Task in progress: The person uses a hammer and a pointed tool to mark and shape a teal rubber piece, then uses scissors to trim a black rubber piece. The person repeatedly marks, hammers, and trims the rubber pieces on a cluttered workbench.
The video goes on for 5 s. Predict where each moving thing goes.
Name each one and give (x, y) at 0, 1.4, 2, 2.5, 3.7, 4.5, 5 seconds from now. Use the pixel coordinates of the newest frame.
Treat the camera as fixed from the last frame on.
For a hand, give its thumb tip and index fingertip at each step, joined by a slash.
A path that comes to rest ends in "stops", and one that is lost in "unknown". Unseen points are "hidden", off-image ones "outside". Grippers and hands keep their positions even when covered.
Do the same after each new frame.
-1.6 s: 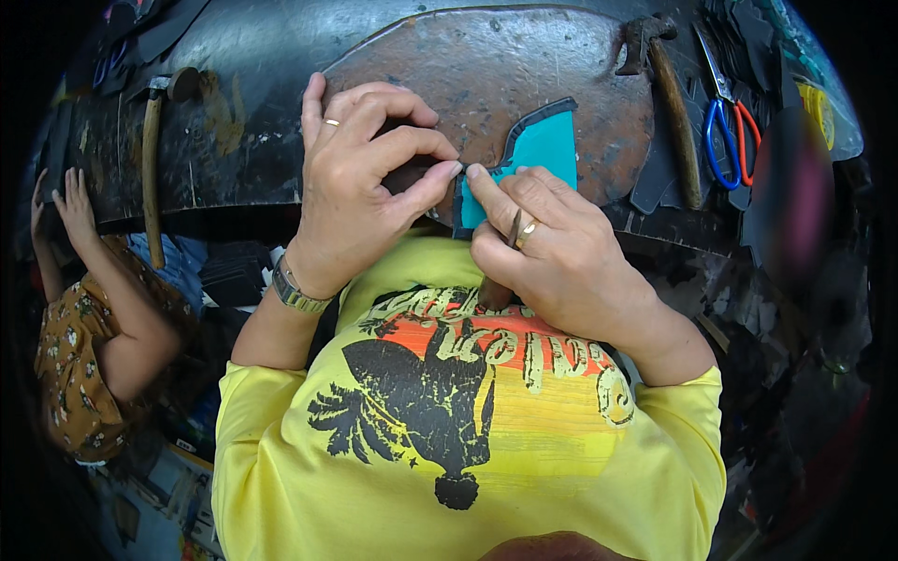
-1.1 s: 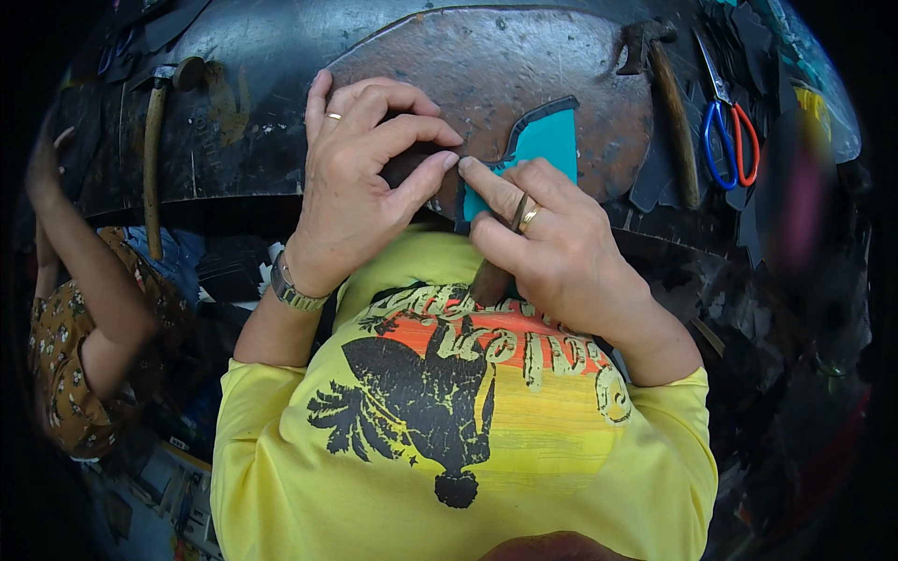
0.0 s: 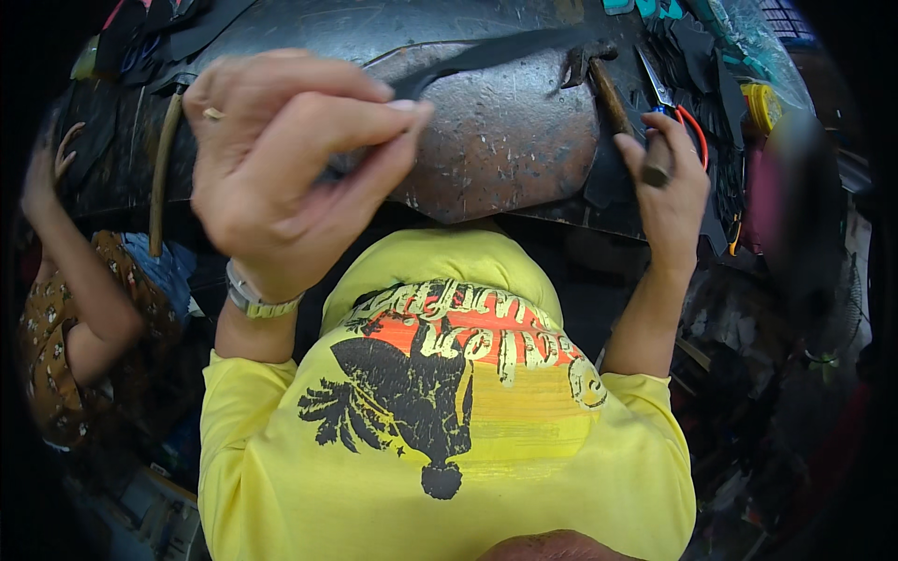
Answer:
teal and black rubber piece with folded edge: (428, 77) (457, 99) (474, 98) (465, 100) (467, 99) (444, 103) (463, 108)
wooden-handled awl: (657, 161) (586, 224) (651, 205) (634, 264) (647, 273) (625, 190) (557, 215)
wooden-handled hammer: (608, 95) (556, 151) (618, 121) (604, 130) (626, 137) (623, 128) (557, 147)
left hand: (397, 121)/(388, 118) (434, 120)/(446, 99) (437, 120)/(456, 80) (433, 112)/(451, 73) (425, 107)/(447, 75) (481, 71)/(463, 54) (433, 84)/(432, 26)
right hand: (619, 142)/(644, 121) (555, 193)/(567, 146) (607, 169)/(640, 109) (574, 193)/(598, 125) (596, 197)/(636, 133) (588, 155)/(622, 109) (552, 189)/(553, 129)

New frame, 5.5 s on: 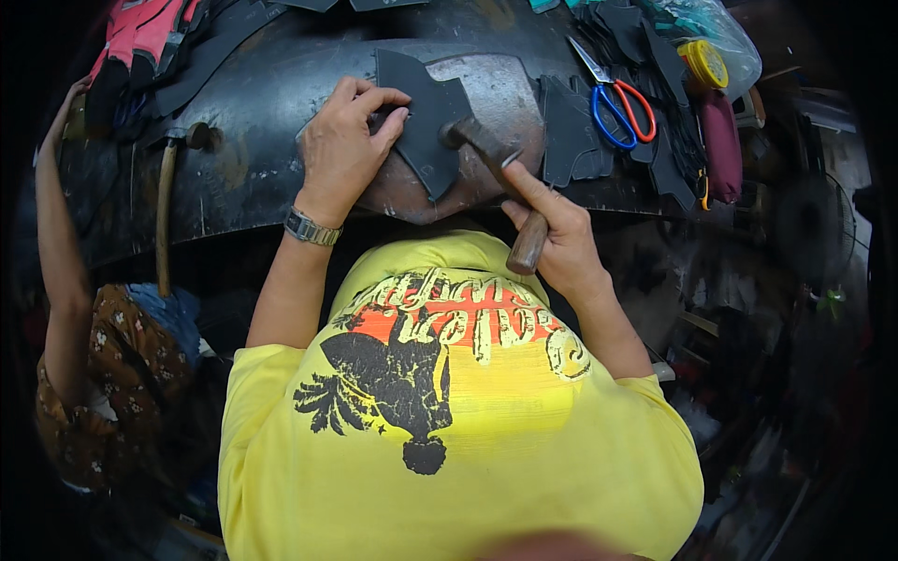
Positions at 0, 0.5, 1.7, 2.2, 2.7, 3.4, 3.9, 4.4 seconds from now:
teal and black rubber piece with folded edge: (427, 123) (426, 119) outside outside outside outside outside outside
wooden-handled awl: (529, 241) (532, 152) outside outside outside outside outside outside
wooden-handled hammer: (497, 161) (501, 78) (519, 78) stops
left hand: (402, 117)/(401, 104) (418, 115)/(429, 67) (324, 44)/outside (344, 2)/outside (355, 1)/outside (333, 18)/outside (322, 21)/outside (310, 30)/outside
right hand: (503, 213)/(501, 163) (533, 126)/(533, 91) outside outside outside outside outside outside

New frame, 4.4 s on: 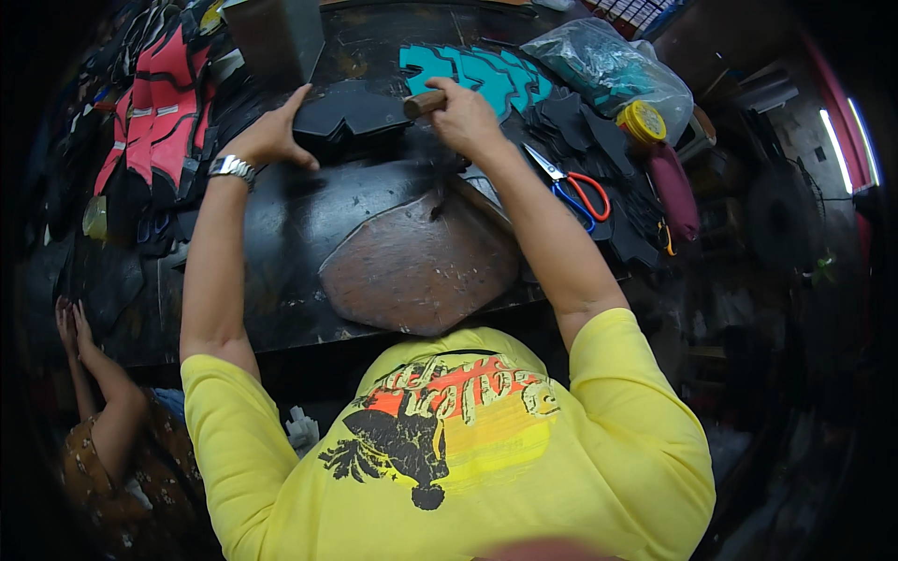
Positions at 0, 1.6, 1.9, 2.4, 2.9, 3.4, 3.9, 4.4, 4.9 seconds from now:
wooden-handled awl: (425, 104) (495, 167) stops
teal and black rubber piece: hidden (491, 87) (468, 94) (493, 74) (392, 152) (202, 214) (408, 220) (423, 223) (426, 222)
teal and black rubber piece: hidden (497, 96) (472, 102) (500, 82) (462, 163) (397, 208) (348, 226) stops
scissors with red and blue handles: (564, 182) (564, 182) (564, 182) (564, 182) (564, 182) (564, 182) (558, 180) (586, 200) (509, 302)
left hand: (310, 167)/(308, 82) (456, 190)/(457, 163) (463, 193)/(464, 169) (444, 162)/(449, 124) (428, 159)/(428, 138) (226, 216)/(213, 208) (432, 243)/(431, 230) (446, 240)/(447, 233) (446, 237)/(448, 225)
right hand: (425, 113)/(431, 89) (498, 73)/(506, 72) (484, 81)/(495, 80) (520, 64)/(521, 64) (504, 151)/(501, 127) (407, 173)/(401, 153) (573, 201)/(576, 176) (577, 229)/(577, 201) (515, 324)/(503, 322)

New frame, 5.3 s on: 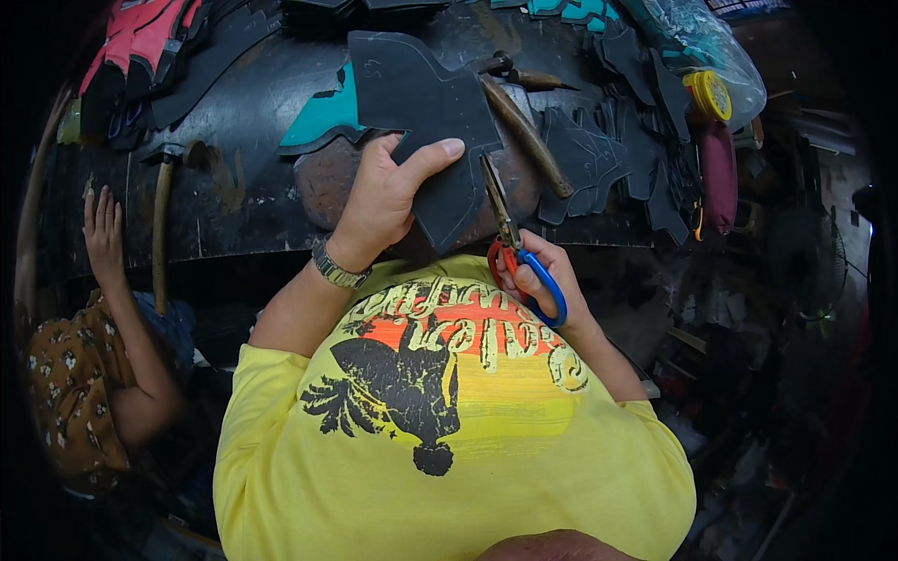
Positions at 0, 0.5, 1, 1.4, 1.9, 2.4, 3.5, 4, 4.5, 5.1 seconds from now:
teal and black rubber piece: (427, 121) (426, 119) (428, 119) (430, 115) (431, 113) (428, 113) (424, 118) (510, 170) (536, 200) (532, 113)
scissors with red and blue handles: (514, 244) (508, 239) (506, 238) (507, 236) (507, 238) (506, 238) (505, 242) (609, 168) (597, 163) (656, 147)
left hand: (449, 142)/(461, 136) (446, 142)/(459, 136) (447, 141)/(460, 135) (448, 141)/(460, 133) (449, 144)/(458, 132) (443, 141)/(451, 133) (442, 143)/(446, 134) (468, 214)/(457, 190) (479, 229)/(481, 204) (448, 150)/(486, 111)
right hand: (510, 270)/(502, 264) (504, 269)/(497, 264) (496, 268)/(495, 263) (492, 268)/(495, 257) (497, 272)/(498, 261) (499, 270)/(501, 263) (498, 277)/(503, 264) (587, 213)/(582, 162) (563, 193)/(577, 147) (598, 146)/(625, 120)

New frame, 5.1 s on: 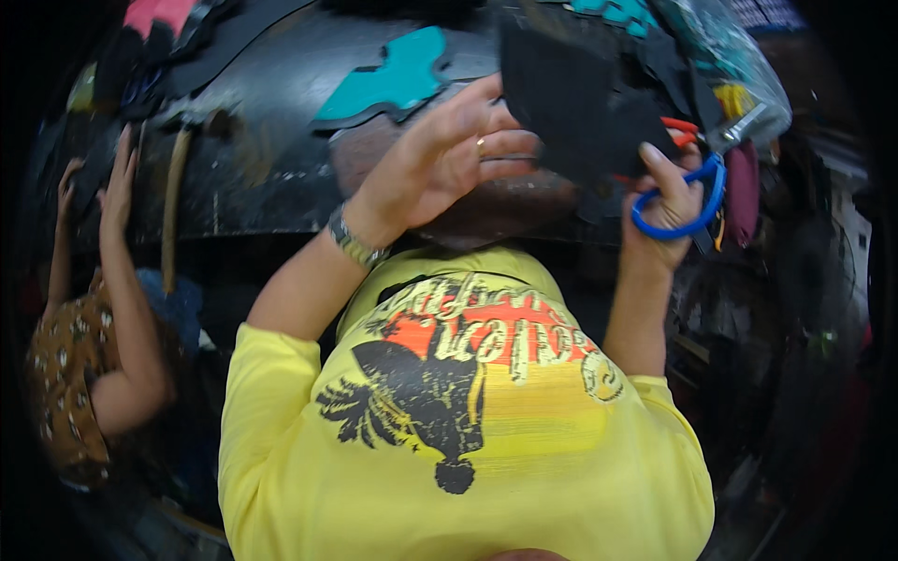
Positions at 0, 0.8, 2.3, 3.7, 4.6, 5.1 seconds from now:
teal and black rubber piece: (578, 109) (498, 101) (478, 81) (479, 84) (474, 84) (471, 89)
scissors with red and blue handles: (702, 157) (648, 164) (553, 232) (543, 231) stops
left hand: (511, 136)/(544, 101) (491, 122)/(498, 109) (480, 106)/(508, 117) (477, 110)/(499, 123) (474, 110)/(492, 122) (466, 108)/(486, 125)
right hand: (642, 150)/(667, 127) (584, 184)/(614, 154) (545, 256)/(540, 251) (529, 260)/(539, 251) (523, 267)/(536, 250) (516, 273)/(535, 249)

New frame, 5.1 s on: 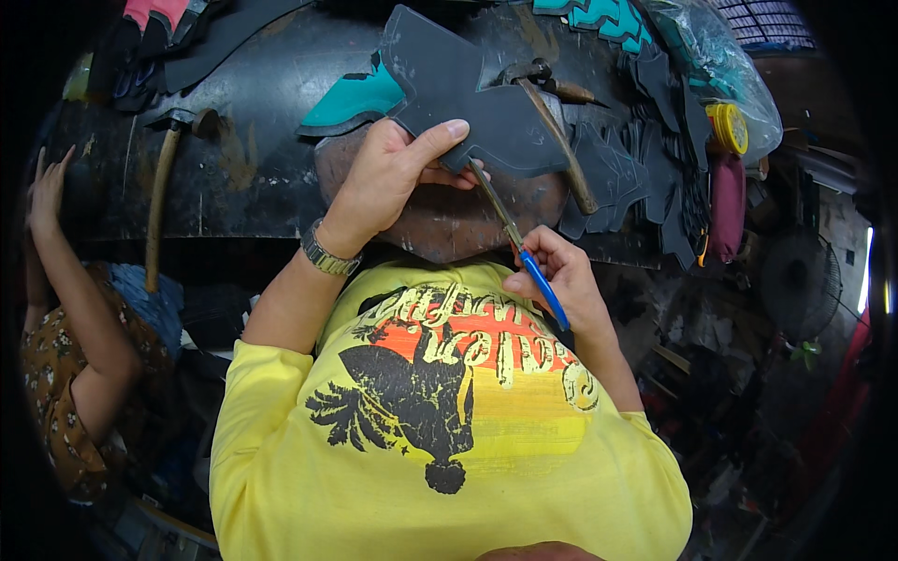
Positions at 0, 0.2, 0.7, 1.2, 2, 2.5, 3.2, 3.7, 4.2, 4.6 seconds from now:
teal and black rubber piece: (460, 101) (405, 75) (282, 69) (284, 56) (295, 41) (291, 64) stops
teal and black rubber piece: (355, 98) (355, 98) (355, 98) (355, 98) (355, 98) (399, 70) (477, 119) (425, 90) (447, 143) (451, 124)
scissors with red and blue handles: (519, 245) (541, 252) (521, 164) (529, 161) (525, 159) (521, 158) (574, 167) (556, 105) (539, 121) (516, 117)
left hand: (454, 121)/(473, 138) (394, 100)/(417, 110) (290, 95)/(305, 104) (368, 133)/(349, 86) (299, 74)/(269, 37) (363, 113)/(357, 83) (412, 160)/(410, 143) (584, 326)/(616, 311) (727, 555)/outside (744, 501)/(711, 533)
right hand: (497, 287)/(517, 263) (517, 294)/(527, 254) (482, 198)/(494, 173) (490, 183)/(500, 168) (492, 189)/(495, 161) (486, 185)/(494, 164) (504, 181)/(550, 136) (496, 149)/(524, 108) (485, 145)/(504, 115) (467, 148)/(484, 118)

